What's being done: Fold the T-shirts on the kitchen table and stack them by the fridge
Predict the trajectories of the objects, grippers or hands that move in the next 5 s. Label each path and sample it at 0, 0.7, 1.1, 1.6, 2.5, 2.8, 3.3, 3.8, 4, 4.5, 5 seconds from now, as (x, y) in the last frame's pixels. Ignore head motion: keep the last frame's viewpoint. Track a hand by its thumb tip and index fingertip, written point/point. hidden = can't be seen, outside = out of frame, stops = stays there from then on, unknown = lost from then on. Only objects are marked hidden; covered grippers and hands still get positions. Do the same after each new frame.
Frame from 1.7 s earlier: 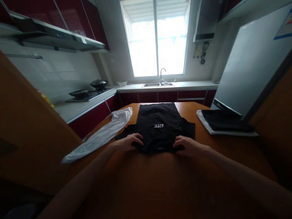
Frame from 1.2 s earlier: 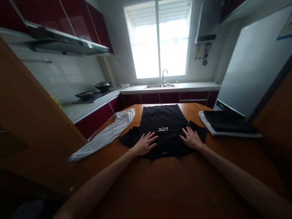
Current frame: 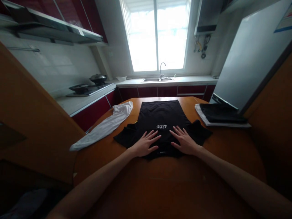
black T-shirt with white lettering and yellow print: (162, 126) (162, 126) (162, 126) (162, 126) (162, 126) (162, 126) (162, 126) (162, 126) (162, 126) (162, 126) (163, 138)
left hand: (158, 147)/(162, 136) (156, 153)/(164, 146) (152, 154)/(156, 141) (152, 121)/(150, 116) (151, 108)/(148, 106) (157, 109)/(156, 105) (163, 119)/(163, 114) (161, 151)/(162, 137) (156, 147)/(158, 136) (127, 135)/(125, 137) (128, 134)/(126, 137)
right hand: (171, 143)/(169, 131) (174, 154)/(169, 153) (177, 171)/(167, 153) (178, 125)/(178, 119) (175, 107)/(178, 104) (171, 108)/(172, 104) (165, 119)/(165, 114) (164, 148)/(162, 136) (164, 149)/(161, 138) (166, 143)/(166, 134) (175, 140)/(180, 132)

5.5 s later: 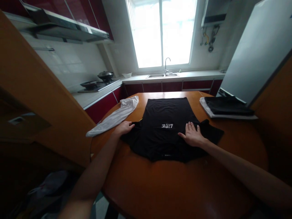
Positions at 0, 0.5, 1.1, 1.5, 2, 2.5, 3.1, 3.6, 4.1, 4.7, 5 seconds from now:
left hand: (135, 125)/(133, 128) (135, 128)/(132, 128) (131, 130)/(129, 130) (135, 124)/(133, 124) (130, 134)/(125, 133) (140, 123)/(139, 120) (145, 123)/(149, 122) (151, 127)/(154, 123) (150, 126)/(154, 125) (147, 123)/(149, 118) (145, 121)/(147, 117)
right hand: (179, 133)/(187, 125) (180, 134)/(183, 126) (178, 130)/(178, 125) (176, 130)/(175, 126) (177, 131)/(174, 126) (175, 132)/(172, 128) (163, 145)/(160, 143) (159, 143)/(153, 138) (159, 146)/(155, 143) (158, 148)/(153, 143) (157, 145)/(154, 140)

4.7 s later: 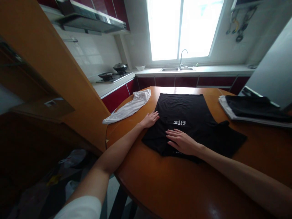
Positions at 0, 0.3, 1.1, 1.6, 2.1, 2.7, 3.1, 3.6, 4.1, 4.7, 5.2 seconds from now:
left hand: (159, 116)/(160, 112) (156, 114)/(158, 111) (168, 126)/(168, 118) (164, 118)/(164, 113) (164, 125)/(165, 118) (166, 129)/(168, 120) (165, 129)/(168, 120) (166, 129)/(167, 120) (167, 129)/(168, 120) (167, 129)/(168, 120) (178, 137)/(185, 134)
right hand: (168, 143)/(164, 137) (169, 140)/(165, 135) (168, 140)/(165, 137) (168, 141)/(165, 136) (169, 141)/(165, 136) (200, 117)/(195, 114) (228, 129)/(233, 125) (228, 131)/(233, 130) (199, 120)/(202, 120) (193, 123)/(192, 127) (209, 119)/(205, 118)

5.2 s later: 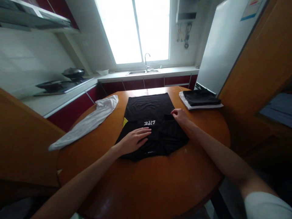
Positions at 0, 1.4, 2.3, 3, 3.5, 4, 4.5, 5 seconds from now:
left hand: (147, 140)/(154, 134) (165, 143)/(168, 136) (162, 140)/(164, 131) (164, 145)/(166, 136) (166, 155)/(173, 141) stops
right hand: (173, 114)/(171, 114) (166, 120)/(163, 114) (160, 124)/(161, 117) (163, 121)/(166, 115) (163, 121)/(163, 114) (163, 120)/(166, 114) (175, 111)/(176, 107) (173, 114)/(174, 108)

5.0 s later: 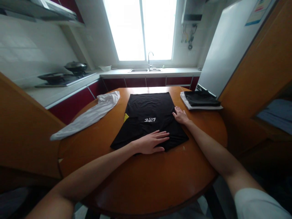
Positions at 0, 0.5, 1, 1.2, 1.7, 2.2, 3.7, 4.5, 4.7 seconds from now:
left hand: (165, 151)/(172, 139) (143, 120)/(148, 115) (139, 122)/(139, 115) (141, 122)/(141, 116) (137, 119)/(132, 115) (146, 125)/(143, 118) (145, 156)/(151, 138) (117, 147)/(128, 142) (117, 150)/(124, 148)
right hand: (173, 113)/(174, 107) (163, 118)/(162, 111) unknown

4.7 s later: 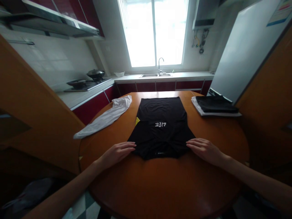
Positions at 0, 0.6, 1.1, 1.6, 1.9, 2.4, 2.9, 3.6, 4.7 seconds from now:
black T-shirt with white lettering and yellow print: (161, 123) (162, 132) (162, 124) (162, 124) (162, 122) stops
left hand: (130, 152)/(136, 151) (129, 157)/(133, 158) (141, 125)/(139, 127) (141, 125)/(141, 125) (141, 122)/(141, 122) (140, 121)/(141, 121) (141, 121)/(141, 121) (141, 120)/(142, 118) (139, 125)/(140, 121)
right hand: (192, 149)/(185, 148) (200, 155)/(197, 157) (186, 121)/(187, 123) (182, 121)/(183, 122) (183, 118)/(183, 118) (182, 117)/(182, 118) (182, 118)/(182, 119) (183, 117)/(183, 117) (186, 121)/(189, 122)

